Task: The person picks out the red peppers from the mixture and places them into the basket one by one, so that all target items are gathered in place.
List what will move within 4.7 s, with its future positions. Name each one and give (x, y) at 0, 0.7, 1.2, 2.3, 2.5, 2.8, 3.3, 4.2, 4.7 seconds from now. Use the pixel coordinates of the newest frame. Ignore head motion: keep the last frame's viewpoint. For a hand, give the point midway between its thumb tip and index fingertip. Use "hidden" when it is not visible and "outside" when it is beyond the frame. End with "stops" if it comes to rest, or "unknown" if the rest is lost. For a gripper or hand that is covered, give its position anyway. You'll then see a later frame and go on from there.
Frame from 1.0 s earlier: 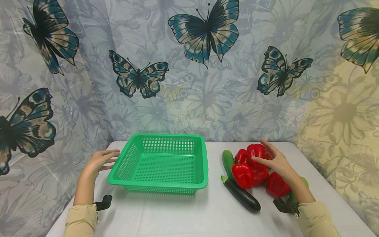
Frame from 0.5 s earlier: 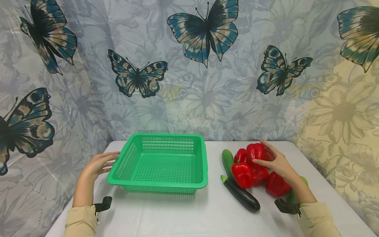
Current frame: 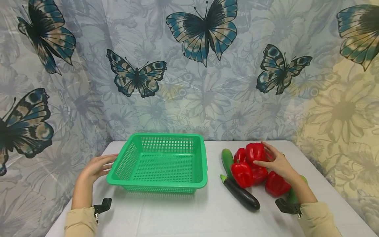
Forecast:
red bell pepper: (255, 153) (255, 153) hidden (251, 143) (248, 142) (243, 141) (236, 140) (219, 138) (212, 136)

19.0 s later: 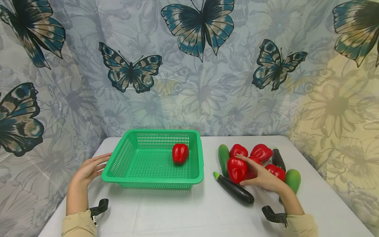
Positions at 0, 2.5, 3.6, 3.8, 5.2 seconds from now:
red bell pepper: (237, 170) (228, 151) (210, 138) (206, 135) (178, 129)
right hand: (247, 170) (239, 152) (221, 138) (216, 136) (187, 129)

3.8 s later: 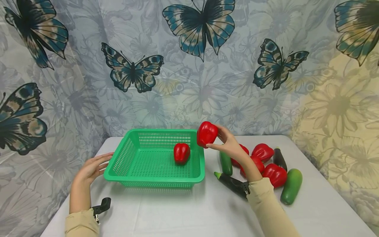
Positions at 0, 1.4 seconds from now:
red bell pepper: (207, 134) (179, 128)
right hand: (218, 135) (188, 129)

